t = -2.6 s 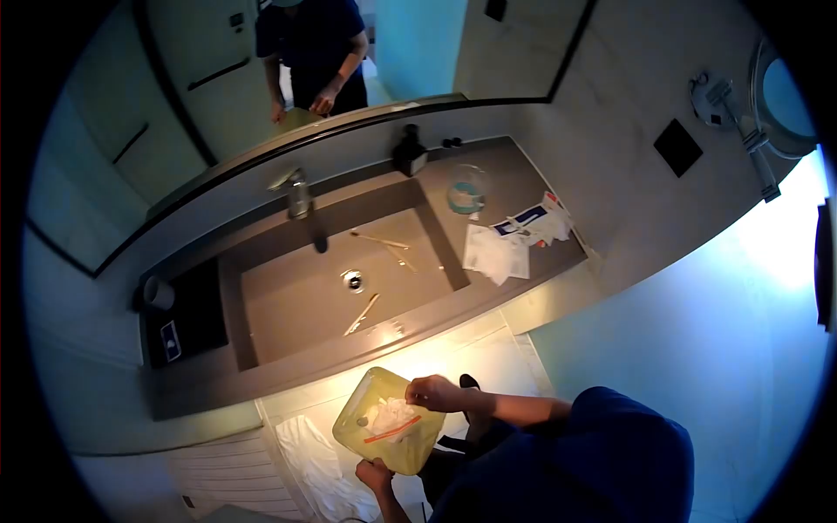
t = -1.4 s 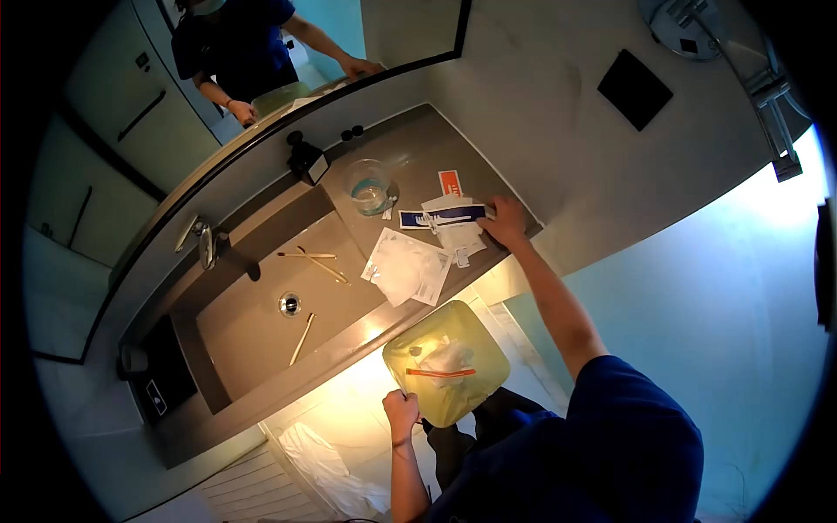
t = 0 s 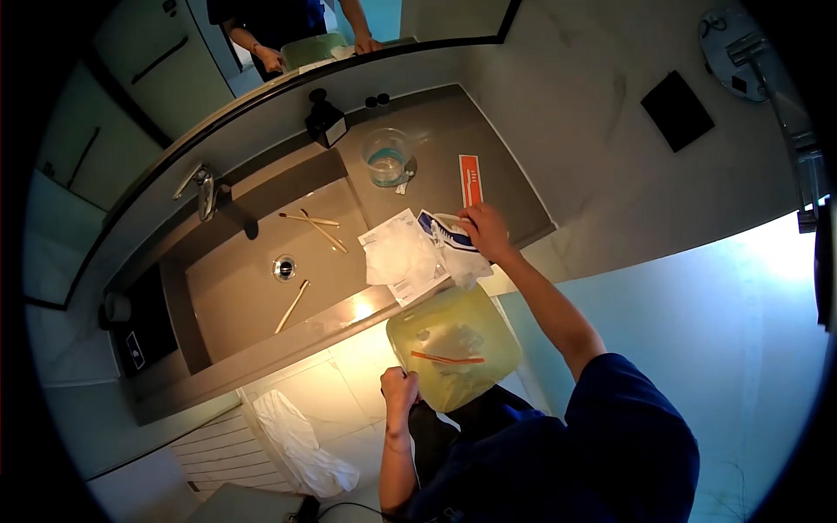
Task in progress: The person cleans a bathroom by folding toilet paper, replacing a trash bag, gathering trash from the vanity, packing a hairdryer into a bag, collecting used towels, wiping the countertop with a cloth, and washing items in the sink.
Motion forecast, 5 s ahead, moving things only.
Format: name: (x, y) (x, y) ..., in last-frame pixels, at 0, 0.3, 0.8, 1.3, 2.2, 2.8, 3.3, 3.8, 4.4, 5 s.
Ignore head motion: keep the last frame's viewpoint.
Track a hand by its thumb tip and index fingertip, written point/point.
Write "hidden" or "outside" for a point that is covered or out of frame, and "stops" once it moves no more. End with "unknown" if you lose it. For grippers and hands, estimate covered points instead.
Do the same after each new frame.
filled clear trash bag: (451, 348) (456, 346) (451, 344) (436, 351) (429, 350) (437, 348) (438, 348) (440, 346) (436, 350) (434, 351)
blue and white wrappers: (456, 242) (447, 296) (418, 307) (416, 306) (432, 326) (438, 323) (440, 322) (441, 321) (437, 324) (434, 324)
white sachet with tissue: (402, 256) (402, 256) (402, 256) (365, 287) (427, 347) (435, 348) (436, 348) (437, 346) (433, 350) hidden
long orange wrapper: (471, 183) (471, 183) (471, 183) (471, 183) (471, 183) (471, 183) (428, 247) (402, 323) (395, 332) (395, 328)
white comb: hidden hidden hidden (360, 231) (393, 184) (443, 240) (456, 245) (379, 180) (355, 254) (435, 253)
clear plastic cup with teal label: (386, 158) (386, 158) (386, 158) (386, 158) (386, 158) (386, 158) (386, 158) (386, 158) (323, 282) (435, 350)
right hand: (461, 222)/(463, 217) (463, 282)/(463, 279) (458, 208)/(471, 203) (376, 257)/(365, 230) (399, 196)/(401, 178) (446, 260)/(458, 234) (452, 264)/(459, 250) (397, 192)/(391, 178) (338, 257)/(343, 266) (437, 266)/(449, 258)

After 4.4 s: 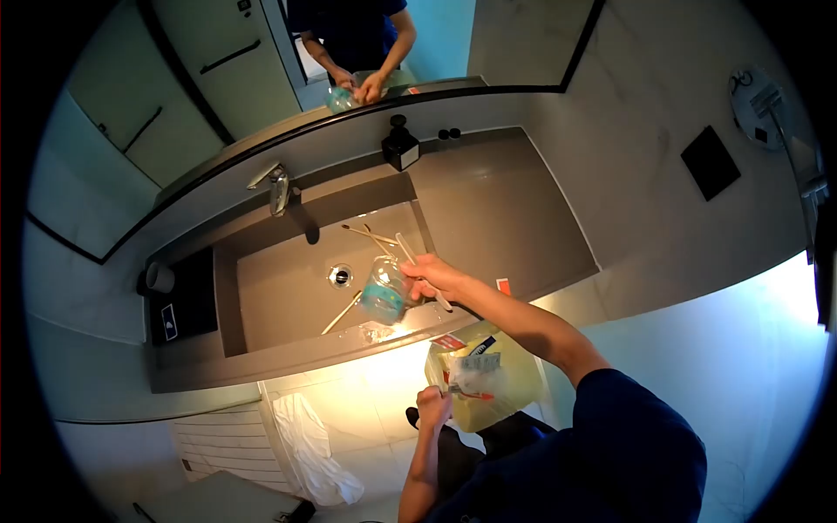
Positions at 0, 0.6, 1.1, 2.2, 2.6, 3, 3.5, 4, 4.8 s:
yellow trash bin: (484, 375) (480, 376) (463, 387) (496, 407) (514, 406) stops
filled clear trash bag: (476, 373) (471, 377) (474, 376) (495, 410) (493, 408) (490, 415) (482, 467) (482, 517) outside
blue and white wrappers: (483, 346) (479, 347) (451, 361) hidden hidden hidden hidden hidden hidden
long orange wrapper: (449, 344) (447, 343) (414, 365) (479, 382) (514, 377) hidden hidden hidden hidden
white comb: (421, 269) (490, 280) (475, 371) hidden hidden hidden hidden hidden hidden
clear plastic cup with teal label: (386, 290) (475, 372) (441, 387) (490, 395) (522, 391) (549, 409) hidden hidden hidden
left hand: (446, 392)/(442, 400) (443, 394)/(438, 399) (432, 411)/(428, 416) (469, 412)/(467, 412) (491, 404)/(491, 394) (532, 426)/(527, 427) (564, 497)/(570, 493) outside outside
right hand: (405, 269)/(408, 279) (491, 292)/(502, 287) (469, 374)/(470, 363) (531, 390)/(528, 403) (527, 407)/(530, 404) (546, 436)/(549, 430) (542, 509)/(539, 511) outside outside

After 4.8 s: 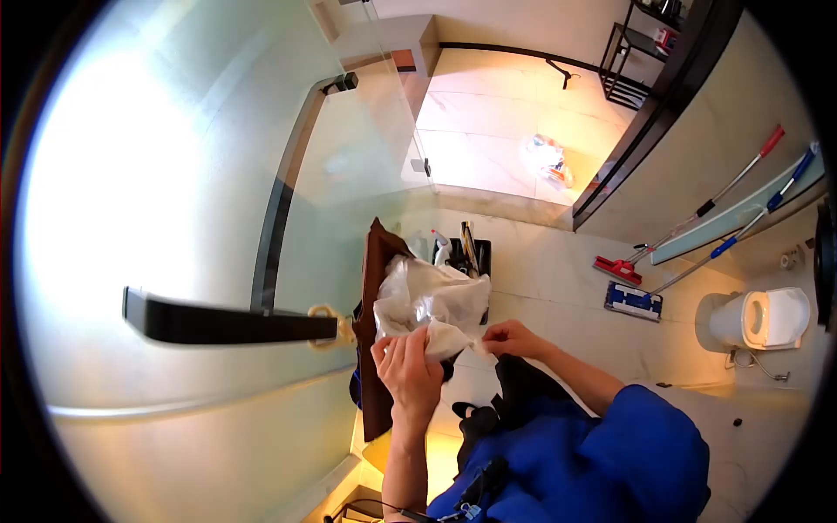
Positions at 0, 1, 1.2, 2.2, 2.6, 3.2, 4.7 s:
empty clear trash bag: (432, 309) (423, 469) (431, 466) outside outside outside outside
left hand: (420, 353)/(428, 337) (404, 506)/(402, 500) (413, 503)/(412, 501) outside outside outside outside
right hand: (486, 341)/(486, 342) (419, 300)/(417, 293) (425, 308)/(423, 299) outside outside outside outside

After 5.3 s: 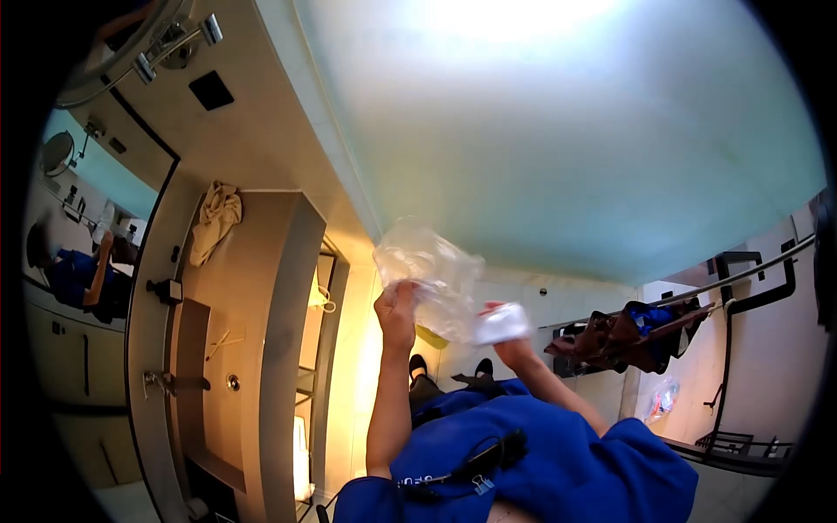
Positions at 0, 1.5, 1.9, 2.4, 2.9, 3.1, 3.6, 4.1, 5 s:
empty clear trash bag: (435, 281) (489, 294) (461, 308) (422, 321) (425, 319) (426, 329) (499, 316) (483, 318) (445, 337)
left hand: (408, 290)/(415, 284) (430, 330)/(417, 329) (422, 280)/(429, 287) (283, 315)/(288, 323) (279, 335)/(287, 343) (360, 320)/(337, 306) (476, 311)/(476, 309) (490, 328)/(491, 328) (384, 346)/(391, 347)
right hand: (493, 324)/(490, 308) (534, 255)/(524, 253) (475, 328)/(466, 296) (529, 299)/(526, 284) (518, 274)/(514, 254) (489, 288)/(491, 286) (489, 302)/(502, 313) (547, 258)/(546, 271) (498, 304)/(502, 305)

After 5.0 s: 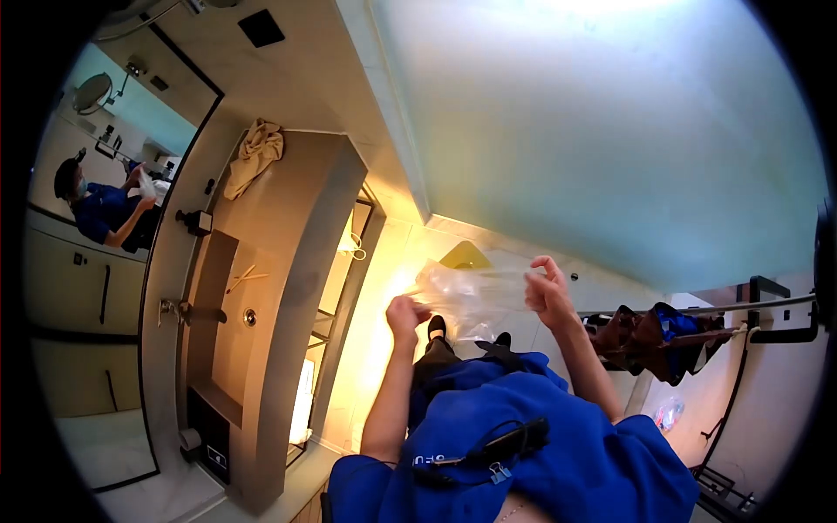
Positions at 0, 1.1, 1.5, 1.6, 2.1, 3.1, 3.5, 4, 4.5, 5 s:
yellow trash bin: (463, 268) (463, 268) (463, 268) (463, 268) (463, 268) (463, 268) (462, 262) (467, 284) stops
empty clear trash bag: (471, 298) (494, 73) (512, 293) (545, 254) (559, 195) (459, 251) (474, 289) (463, 287) (463, 279) (466, 279)
left hand: (407, 298)/(414, 300) (428, 123)/(433, 109) (492, 307)/(505, 295) (523, 297)/(538, 274) (555, 259)/(560, 259) (443, 273)/(440, 273) (456, 302)/(458, 295) (440, 286)/(437, 284) (429, 272)/(433, 268) (444, 293)/(443, 286)
right hand: (531, 273)/(535, 274) (680, 235)/(706, 189) (525, 322)/(528, 321) (525, 304)/(528, 303) (558, 293)/(577, 264) (502, 290)/(503, 287) (488, 292)/(489, 289) (486, 291)/(491, 290) (490, 259)/(487, 249) (496, 271)/(493, 257)

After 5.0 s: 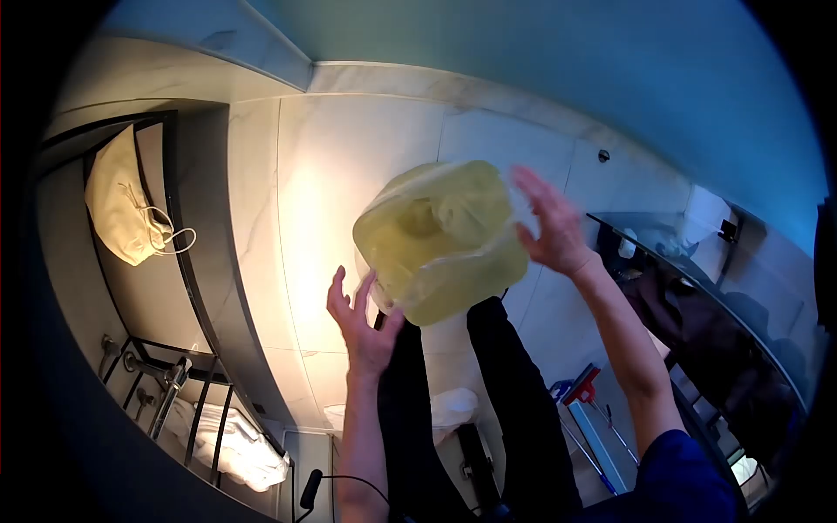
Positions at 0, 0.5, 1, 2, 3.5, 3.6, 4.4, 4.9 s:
yellow trash bin: (441, 243) (437, 246) (424, 241) (417, 214) (463, 267) (478, 264) (557, 211) (520, 241)
empty clear trash bag: (438, 243) (439, 249) (427, 253) (420, 223) (507, 259) (504, 277) (564, 213) (540, 242)
left hand: (390, 303)/(380, 283) (399, 320)/(410, 325) (412, 310)/(417, 299) (426, 292)/(431, 287) (516, 299)/(511, 310) (525, 303)/(516, 312) (508, 243)/(508, 242) (392, 324)/(403, 314)
right hand: (522, 219)/(515, 183) (520, 259)/(519, 254) (462, 311)/(457, 305) (406, 223)/(403, 209) (573, 300)/(558, 279) (574, 254)/(548, 226) (513, 259)/(522, 256) (374, 233)/(353, 205)

